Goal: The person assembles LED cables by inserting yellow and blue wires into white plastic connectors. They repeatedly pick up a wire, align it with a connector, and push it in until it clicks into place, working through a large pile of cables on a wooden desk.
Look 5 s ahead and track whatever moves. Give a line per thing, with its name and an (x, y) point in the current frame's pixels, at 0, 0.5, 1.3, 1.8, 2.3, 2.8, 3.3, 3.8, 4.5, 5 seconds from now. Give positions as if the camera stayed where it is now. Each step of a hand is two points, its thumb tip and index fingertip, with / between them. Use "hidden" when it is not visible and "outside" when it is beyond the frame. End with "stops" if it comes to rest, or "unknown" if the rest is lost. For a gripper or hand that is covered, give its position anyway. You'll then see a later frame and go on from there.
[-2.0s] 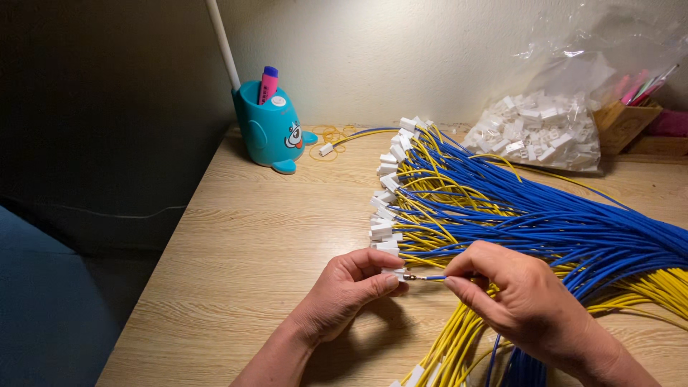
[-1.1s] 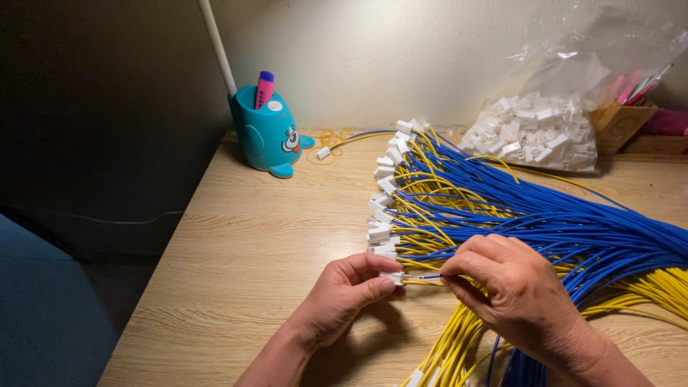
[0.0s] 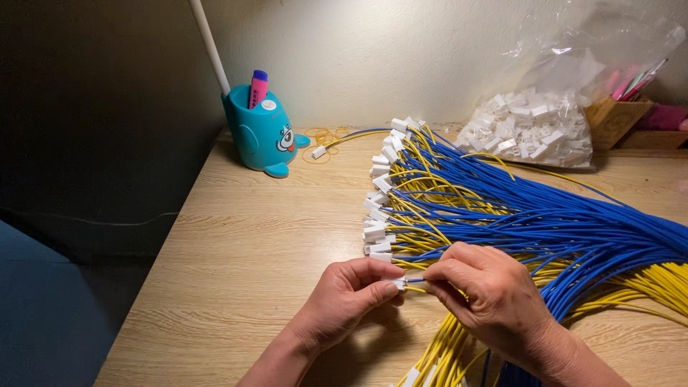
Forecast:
yellow wire with white connector: (399, 284) (398, 271) (386, 266) (381, 249) (381, 249) (381, 249) (381, 249) hidden hidden hidden
blue wire with metal terminal: (417, 281) (414, 269) (418, 269) (418, 257) (418, 257) (418, 257) hidden hidden hidden hidden
yellow wire with white connector: hidden hidden (409, 381) (412, 384) (403, 357) (397, 276) (395, 276) (388, 270) stops
blue wire with metal terminal: hidden hidden hidden hidden hidden hidden hidden outside (428, 274) (424, 272)
left hand: (397, 288)/(404, 276) (399, 275)/(401, 259) (393, 271)/(376, 272) (389, 280)/(403, 269) (394, 288)/(406, 269) (388, 272)/(399, 279) (386, 277)/(393, 267) (387, 277)/(392, 252) (394, 283)/(395, 264) (390, 281)/(393, 264)
right hand: (426, 280)/(430, 281) (424, 270)/(420, 268) (421, 359)/(416, 350) (424, 344)/(420, 344) (420, 323)/(425, 330) (431, 281)/(427, 274) (549, 386)/(535, 377) (479, 362)/(484, 359) (439, 278)/(427, 270) (428, 273)/(432, 274)

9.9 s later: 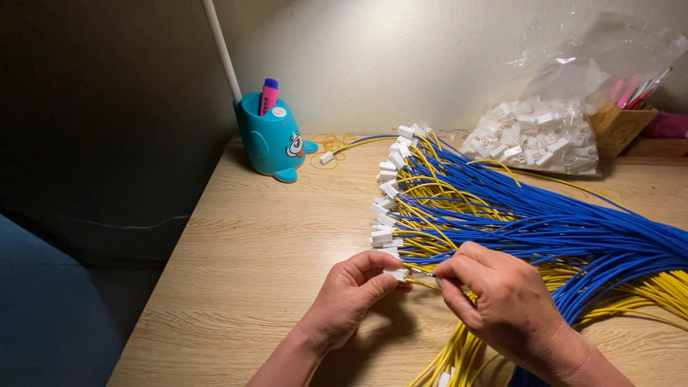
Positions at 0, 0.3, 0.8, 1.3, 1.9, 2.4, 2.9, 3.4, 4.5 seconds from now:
yellow wire with white connector: hidden hidden hidden hidden hidden outside (404, 275) (392, 277) (390, 272)
left hand: (397, 280)/(400, 266) (397, 281)/(399, 266) (405, 288)/(407, 275) (406, 288)/(409, 275) (404, 280)/(406, 268) (397, 275)/(402, 272) (384, 272)/(409, 290) (392, 273)/(403, 270) (390, 277)/(394, 266)
right hand: (442, 278)/(441, 280) (438, 284)/(434, 283) (428, 284)/(428, 284) (424, 287)/(425, 281) (433, 277)/(430, 267) (405, 379)/(414, 380) (427, 295)/(427, 293) (494, 249)/(494, 247) outside

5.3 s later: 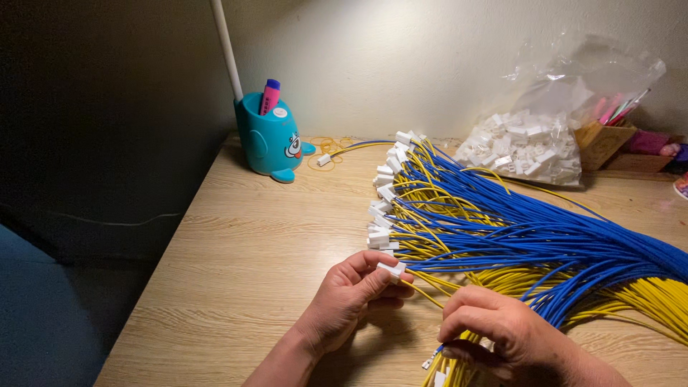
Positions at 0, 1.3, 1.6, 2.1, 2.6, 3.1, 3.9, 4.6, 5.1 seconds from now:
blue wire with metal terminal: (440, 349) (422, 277) stops
right hand: (441, 350)/(442, 343) (427, 286)/(429, 283) (427, 289)/(428, 282) (428, 287)/(429, 283) (428, 284)/(430, 284) (426, 287)/(426, 284) (423, 287)/(424, 288) (427, 285)/(427, 284) (430, 291)/(426, 286)

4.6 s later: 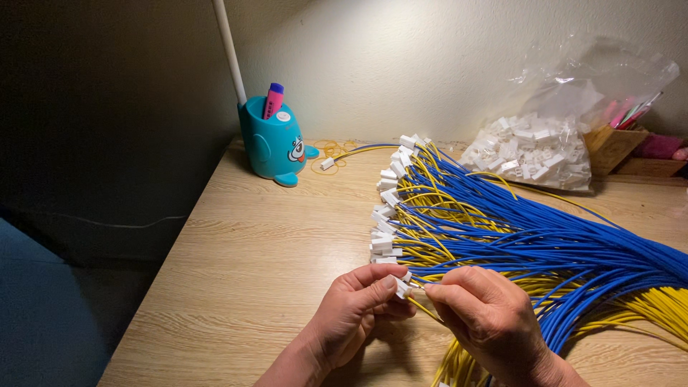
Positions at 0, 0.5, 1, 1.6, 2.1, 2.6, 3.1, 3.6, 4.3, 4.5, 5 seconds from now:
yellow wire with white connector: (400, 288) (400, 284) (402, 286) (400, 287) (404, 288) (415, 296) (406, 286) (416, 296) (401, 280) hidden hidden
yellow wire with white connector: hidden hidden hidden hidden hidden hidden hidden hidden outside outside (399, 281)
left hand: (395, 282)/(405, 272) (393, 279)/(404, 269) (393, 279)/(404, 271) (394, 281)/(400, 273) (397, 282)/(401, 274) (411, 292)/(411, 284) (400, 283)/(401, 274) (410, 293)/(410, 287) (402, 283)/(407, 279) (410, 298)/(425, 297) (402, 283)/(402, 286)
right hand: (431, 294)/(431, 294) (434, 301)/(430, 295) (437, 301)/(432, 296) (437, 303)/(433, 296) (439, 301)/(434, 294) (426, 306)/(422, 297) (434, 301)/(432, 295) (428, 301)/(429, 302) outside (426, 362)/(432, 367) (446, 298)/(451, 304)

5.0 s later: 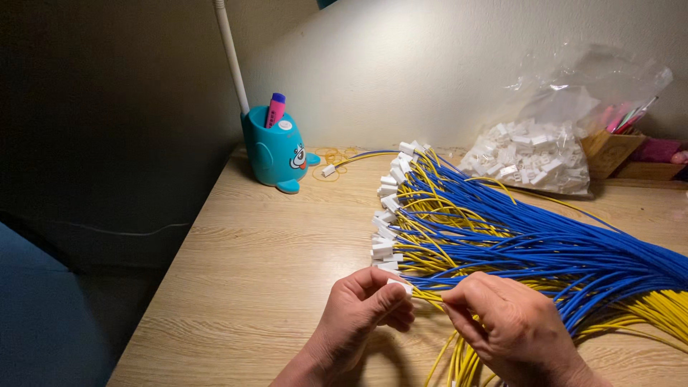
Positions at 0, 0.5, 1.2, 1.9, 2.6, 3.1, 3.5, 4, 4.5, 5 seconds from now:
yellow wire with white connector: (400, 287) (385, 275) (392, 280) (392, 276) (401, 284) (409, 290) (404, 284) (409, 287) (395, 289) (398, 284)
blue wire with metal terminal: hidden hidden outside (441, 294) (422, 287) (419, 293) (423, 288) (423, 291) (433, 295) (428, 287)
yellow wire with white connector: hidden hidden hidden hidden hidden hidden hidden hidden outside (384, 295)
left hand: (403, 288)/(403, 292) (381, 278)/(389, 268) (389, 283)/(396, 272) (392, 279)/(391, 261) (395, 282)/(397, 272) (407, 291)/(403, 280) (401, 284)/(399, 274) (407, 288)/(403, 278) (408, 290)/(418, 283) (366, 262)/(402, 274)
right hand: (446, 303)/(451, 309) (524, 295)/(516, 292) outside (453, 298)/(444, 296) (427, 292)/(430, 290) (421, 300)/(421, 294) (436, 293)/(440, 297) (432, 296)/(432, 299) outside/(433, 382) (450, 301)/(451, 298)

